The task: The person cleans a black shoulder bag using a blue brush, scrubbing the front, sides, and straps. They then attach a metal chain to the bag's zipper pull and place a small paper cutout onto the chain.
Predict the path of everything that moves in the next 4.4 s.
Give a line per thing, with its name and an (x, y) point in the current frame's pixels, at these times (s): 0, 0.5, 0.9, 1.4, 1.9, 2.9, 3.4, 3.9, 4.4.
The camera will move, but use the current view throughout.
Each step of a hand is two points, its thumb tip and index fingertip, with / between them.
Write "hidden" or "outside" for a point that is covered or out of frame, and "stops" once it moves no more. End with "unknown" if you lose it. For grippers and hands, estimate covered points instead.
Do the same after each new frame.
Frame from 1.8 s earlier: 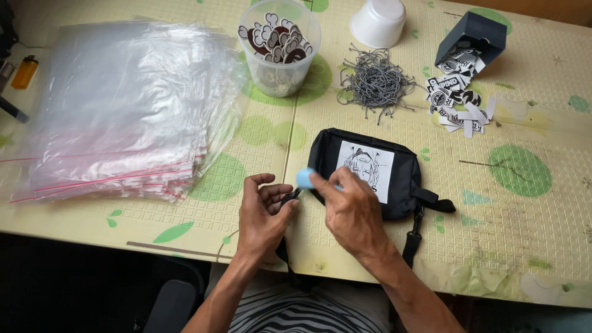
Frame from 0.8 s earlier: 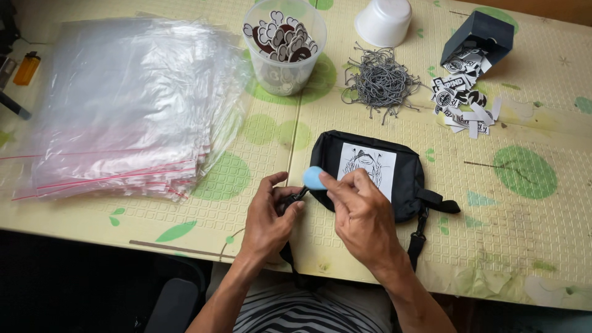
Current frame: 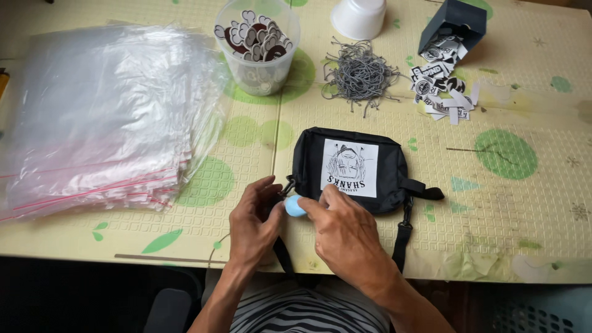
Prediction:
light blue brush: (298, 206) (414, 167) (337, 149) (340, 147) (314, 141) (337, 125) (317, 132) (404, 122) (446, 157)
left hand: (284, 204)/(274, 178) (286, 193)/(274, 172) (309, 155)/(291, 134) (305, 157)/(314, 138) (314, 173)/(320, 159) (316, 140)/(314, 141) (313, 146)/(313, 148) (309, 139)/(308, 132) (408, 145)/(405, 136)
right hand: (328, 217)/(300, 202) (421, 185)/(422, 163) (344, 162)/(338, 141) (348, 158)/(343, 139) (335, 147)/(315, 138) (346, 134)/(339, 118) (334, 131)/(319, 126) (417, 139)/(403, 124) (454, 172)/(450, 155)

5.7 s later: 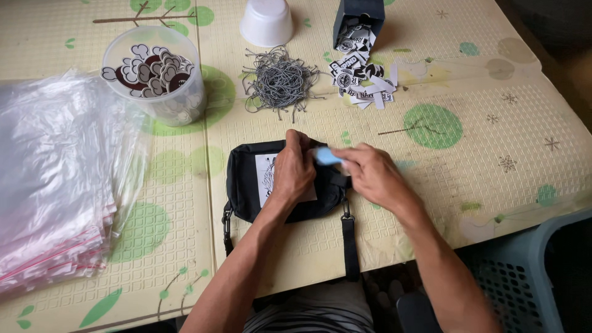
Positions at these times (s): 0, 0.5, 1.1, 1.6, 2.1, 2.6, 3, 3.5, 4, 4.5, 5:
light blue brush: (329, 157) (398, 203) (343, 167) (342, 171) (333, 174) (351, 182) (356, 169) (359, 173) (354, 176) (345, 183) (338, 176)
left hand: (311, 151)/(304, 143) (351, 208)/(356, 171) (319, 171)/(320, 164) (312, 169)/(313, 162) (310, 171)/(312, 160) (310, 171)/(312, 158) (343, 185)/(323, 156) (323, 182)/(324, 158) (324, 181)/(317, 172) (313, 181)/(326, 169) (309, 176)/(321, 163)
right hand: (346, 166)/(330, 159) (412, 219)/(405, 195) (355, 181)/(345, 166) (358, 182)/(347, 172) (354, 174)/(334, 172) (371, 180)/(355, 174) (372, 177)/(356, 164) (368, 182)/(359, 166) (363, 188)/(356, 169) (360, 194)/(347, 179) (351, 188)/(339, 174)

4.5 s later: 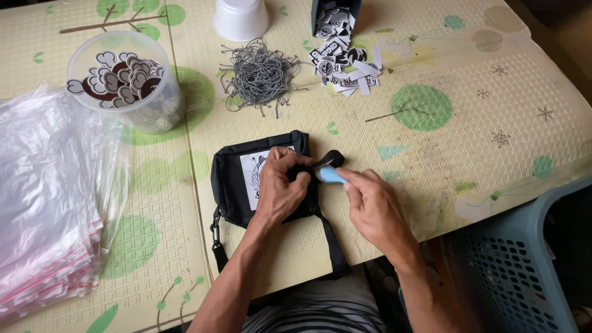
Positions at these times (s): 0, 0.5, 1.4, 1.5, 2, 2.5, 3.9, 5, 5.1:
light blue brush: (333, 176) (325, 170) (388, 141) (387, 141) (350, 162) (398, 151) (369, 187) (339, 182) (350, 181)
left hand: (300, 177)/(312, 163) (296, 173)/(307, 158) (340, 198)/(332, 168) (340, 196)/(334, 173) (341, 192)/(336, 178) (338, 194)/(342, 178) (326, 204)/(328, 183) (313, 206)/(309, 198) (313, 206)/(308, 199)
right hand: (349, 186)/(335, 172) (340, 181)/(326, 168) (386, 160)/(393, 155) (385, 161)/(394, 154) (369, 177)/(356, 160) (415, 171)/(405, 152) (378, 196)/(370, 179) (350, 197)/(345, 179) (362, 196)/(356, 176)

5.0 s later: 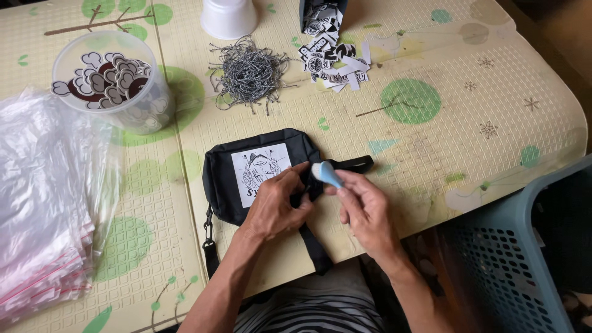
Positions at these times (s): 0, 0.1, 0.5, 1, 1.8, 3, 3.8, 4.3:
light blue brush: (329, 176) (340, 174) (336, 167) (321, 174) (316, 178) (307, 186) (301, 192) (323, 185)
left hand: (305, 201)/(301, 193) (305, 201)/(300, 194) (303, 196)/(296, 193) (305, 199)/(297, 196) (296, 199)/(291, 199) (281, 206)/(270, 188) (280, 201)/(277, 183) (300, 197)/(292, 194)
right hand: (341, 190)/(335, 173) (352, 188)/(345, 169) (347, 182)/(339, 165) (333, 183)/(323, 170) (331, 189)/(316, 173) (325, 203)/(315, 177) (316, 204)/(302, 189) (335, 195)/(326, 179)

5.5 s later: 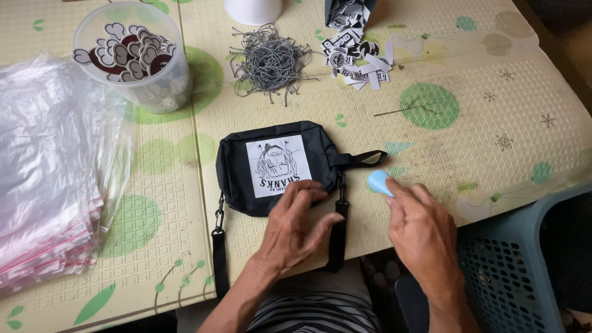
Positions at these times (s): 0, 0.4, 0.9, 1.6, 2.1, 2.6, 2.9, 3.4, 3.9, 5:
light blue brush: (381, 183) (345, 180) (353, 191) (357, 178) (350, 187) (356, 191) (331, 180) (323, 190) (310, 198) (399, 165)
left hand: (339, 218)/(321, 201) (310, 190)/(303, 199) (308, 185)/(302, 185) (330, 191)/(324, 187) (321, 175)/(321, 178) (328, 213)/(322, 195) (327, 228)/(319, 195) (331, 245)/(313, 213) (315, 243)/(313, 214) (290, 181)/(288, 186)
right hand: (389, 201)/(388, 176) (355, 197)/(353, 175) (363, 210)/(362, 186) (365, 190)/(362, 172) (361, 202)/(357, 182) (368, 208)/(363, 186) (342, 196)/(338, 175) (335, 200)/(330, 185) (333, 215)/(314, 198) (253, 224)/(258, 227)

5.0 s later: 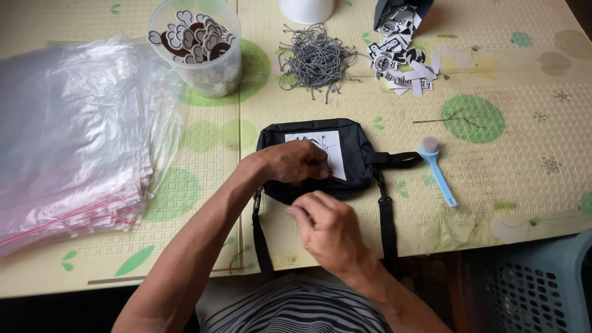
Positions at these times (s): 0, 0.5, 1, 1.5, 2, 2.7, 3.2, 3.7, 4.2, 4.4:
black shoulder bag with white patch: (315, 160) (312, 161) (312, 160) (312, 159) (310, 159) (304, 147) stops
left hand: (325, 175)/(322, 179) (329, 144)/(323, 169) (317, 128)/(322, 161) (317, 129)/(322, 159) (318, 177)/(319, 169) (323, 186)/(318, 172) (340, 159)/(334, 166) (335, 160)/(332, 159) (338, 171)/(335, 167) (339, 176)/(334, 159)
right hand: (287, 209)/(292, 212) (267, 187)/(269, 190) (258, 183)/(257, 182) (268, 195)/(262, 189) (324, 207)/(317, 207) (363, 197)/(385, 184) (351, 171)/(355, 177) (343, 171)/(346, 178) (356, 154)/(376, 140) (352, 153)/(369, 139)

